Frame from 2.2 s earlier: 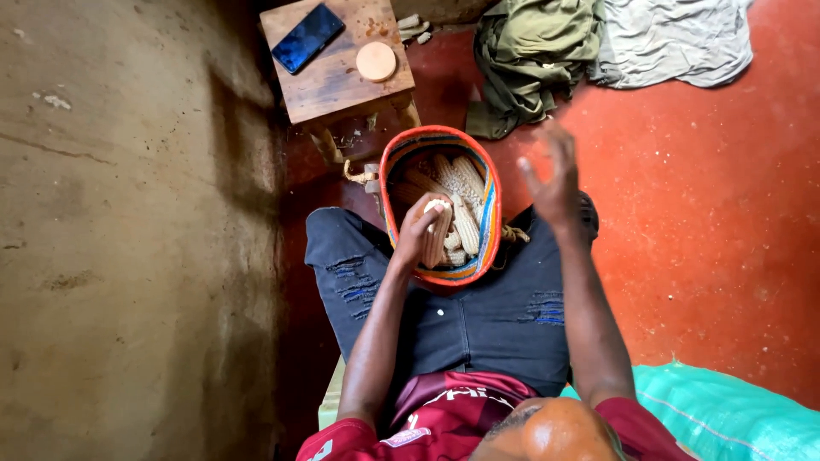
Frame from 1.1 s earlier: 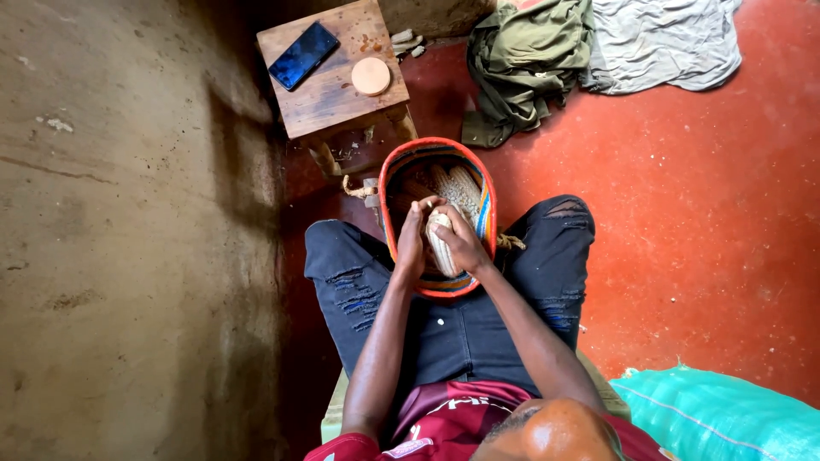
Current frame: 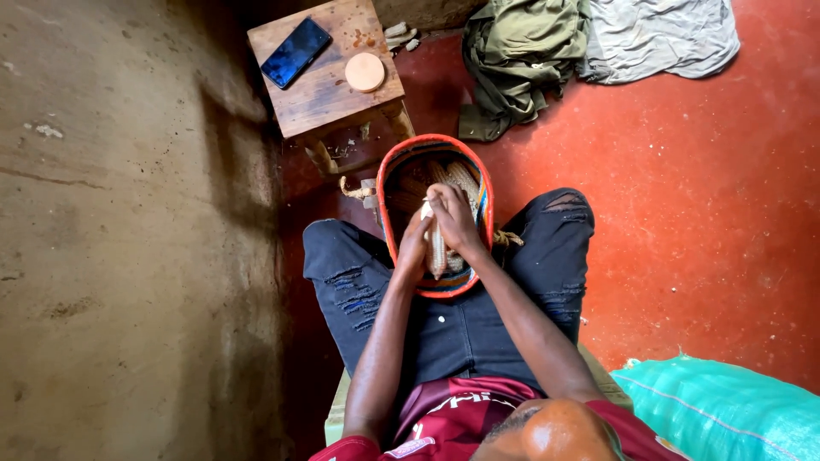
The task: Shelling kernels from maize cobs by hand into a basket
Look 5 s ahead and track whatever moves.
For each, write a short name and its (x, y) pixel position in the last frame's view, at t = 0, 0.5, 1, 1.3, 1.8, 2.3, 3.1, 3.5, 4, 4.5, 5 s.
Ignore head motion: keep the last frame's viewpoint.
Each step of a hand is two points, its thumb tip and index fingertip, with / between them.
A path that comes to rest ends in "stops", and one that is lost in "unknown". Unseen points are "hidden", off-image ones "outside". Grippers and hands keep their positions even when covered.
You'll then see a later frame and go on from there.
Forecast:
left hand: (428, 208)/(427, 202) (428, 193)/(434, 186) (411, 199)/(421, 201) (417, 203)/(425, 200) (425, 208)/(431, 198) (430, 207)/(443, 194) (428, 207)/(433, 195) (434, 208)/(438, 199) (434, 200)/(437, 199) (430, 204)/(432, 198) (426, 203)/(431, 199)
right hand: (431, 187)/(428, 191) (447, 210)/(442, 205) (413, 230)/(429, 211) (429, 223)/(435, 217) (430, 227)/(437, 220) (433, 220)/(428, 213) (434, 208)/(431, 203) (438, 196)/(428, 195) (427, 224)/(443, 205) stops

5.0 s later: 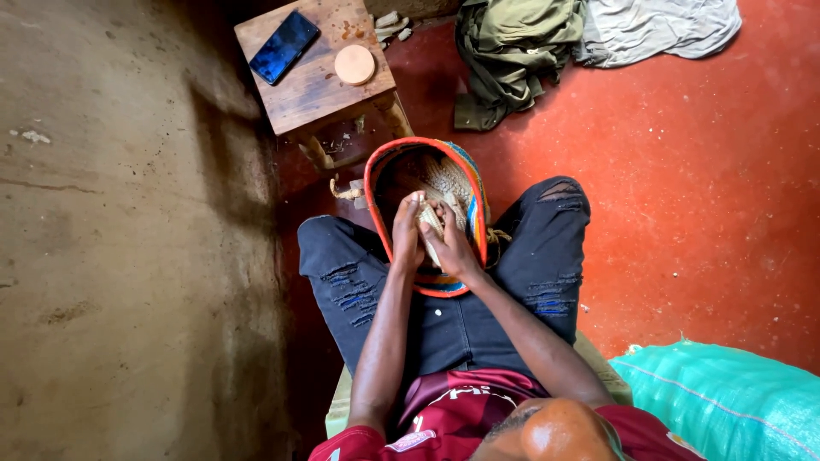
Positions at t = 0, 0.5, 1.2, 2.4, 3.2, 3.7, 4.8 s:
left hand: (419, 198)/(425, 193) (421, 204)/(426, 189) (417, 198)/(431, 187) (435, 202)/(438, 193) (424, 201)/(421, 194) (418, 197)/(423, 195) (423, 200)/(442, 184)
right hand: (425, 220)/(438, 203) (429, 212)/(432, 202) (430, 209)/(425, 203) (435, 192)/(427, 194) (417, 237)/(429, 215) (418, 239)/(435, 202) (425, 215)/(426, 210)

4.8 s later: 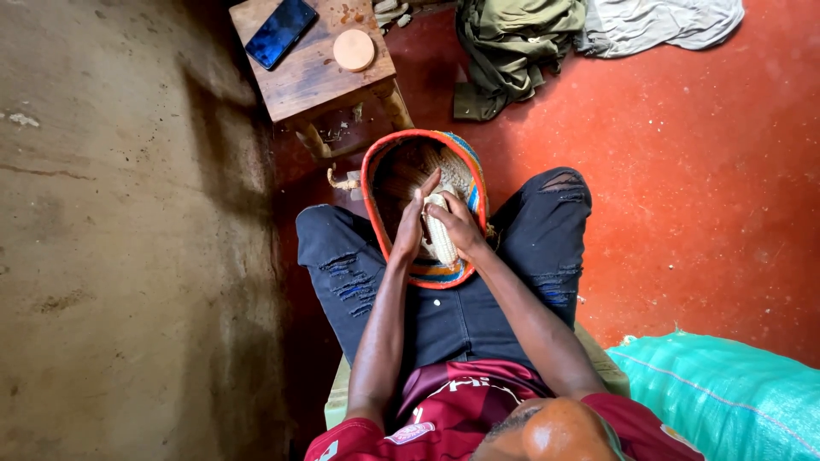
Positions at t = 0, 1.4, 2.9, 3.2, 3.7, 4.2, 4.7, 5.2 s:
white maize cob: (439, 229) (439, 226) (428, 215) (426, 218) (424, 227) (436, 236) stops
left hand: (422, 190)/(442, 174) (437, 199)/(440, 188) (422, 191)/(423, 179) (418, 188)/(421, 185) (410, 188)/(423, 193) (423, 197)/(442, 181) (421, 193)/(437, 185) (432, 200)/(439, 194)
right hand: (424, 206)/(425, 200) (431, 188)/(431, 176) (421, 216)/(436, 200) (411, 226)/(438, 192) (415, 231)/(432, 192) (422, 208)/(420, 207) (424, 206)/(424, 200) (446, 191)/(434, 198)

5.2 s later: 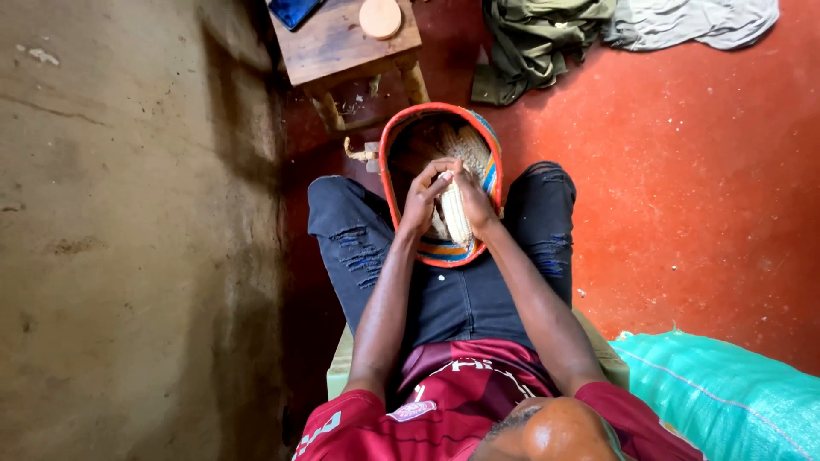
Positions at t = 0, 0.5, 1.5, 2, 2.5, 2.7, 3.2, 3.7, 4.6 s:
white maize cob: (454, 207) (453, 193) (432, 191) (432, 197) (434, 196) (440, 188) (439, 184) (437, 190) (443, 201)
left hand: (449, 169)/(456, 164) (446, 162)/(458, 159) (427, 168)/(423, 156) (426, 167)/(425, 158) (427, 165)/(426, 157) (438, 170)/(429, 151) (435, 166)/(424, 155) (427, 163)/(434, 154) (422, 160)/(439, 150)
right hand: (462, 162)/(449, 169) (445, 163)/(447, 153) (434, 186)/(438, 181) (435, 186)/(436, 187) (439, 183)/(434, 190) (448, 178)/(438, 191) (440, 184)/(450, 179) (425, 189)/(447, 174) (431, 184)/(434, 166)

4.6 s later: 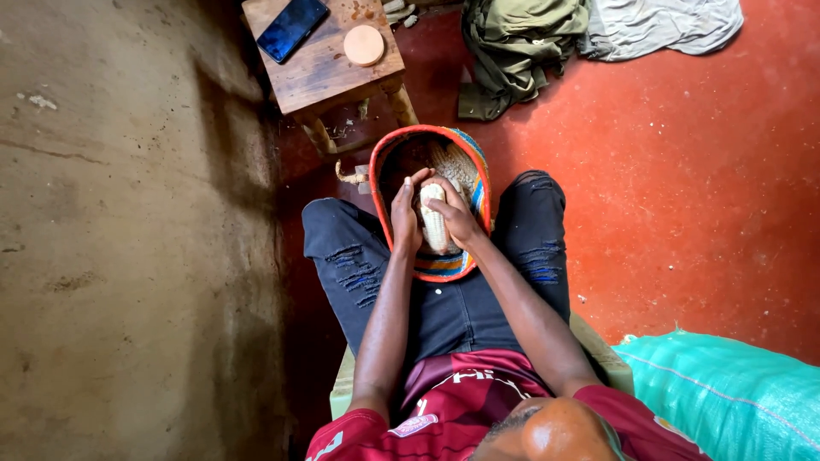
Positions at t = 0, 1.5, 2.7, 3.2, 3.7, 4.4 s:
left hand: (412, 178)/(428, 168) (450, 195)/(451, 185) (421, 185)/(421, 172) (421, 188)/(415, 174) (421, 188)/(415, 173) (430, 185)/(437, 167)
right hand: (421, 201)/(423, 183) (447, 175)/(447, 167) (427, 210)/(435, 199) (426, 213)/(431, 202) (426, 216)/(430, 200) (424, 203)/(424, 191)

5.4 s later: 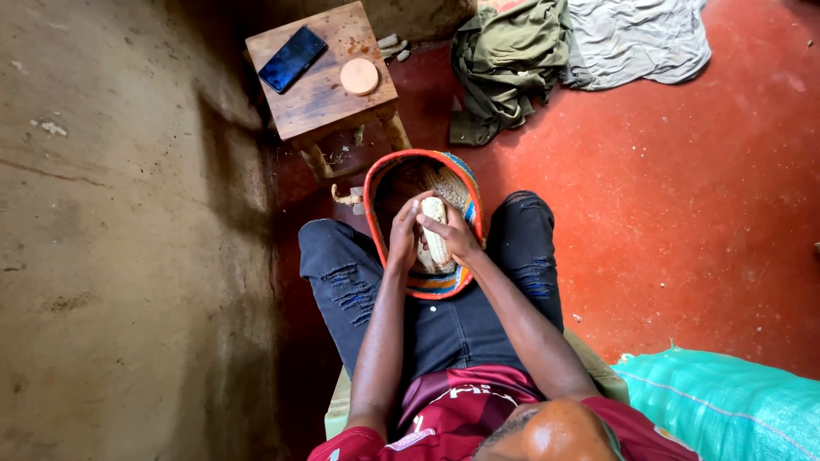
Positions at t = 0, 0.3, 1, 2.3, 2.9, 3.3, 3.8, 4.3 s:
white maize cob: (436, 230) (436, 230) (441, 211) (435, 213) (416, 211) (416, 213) (419, 214) (421, 224)
left hand: (418, 202)/(429, 189) (417, 202)/(427, 193) (405, 196)/(424, 190) (432, 203)/(433, 189) (413, 205)/(413, 191) (413, 202)/(413, 196) (414, 206)/(412, 187) (400, 197)/(417, 196)
right hand: (417, 213)/(422, 202) (422, 211)/(427, 194) (428, 193)/(432, 181) (439, 180)/(431, 182) (413, 212)/(421, 202) (414, 217)/(425, 206) (421, 214)/(428, 211) (414, 222)/(419, 211)

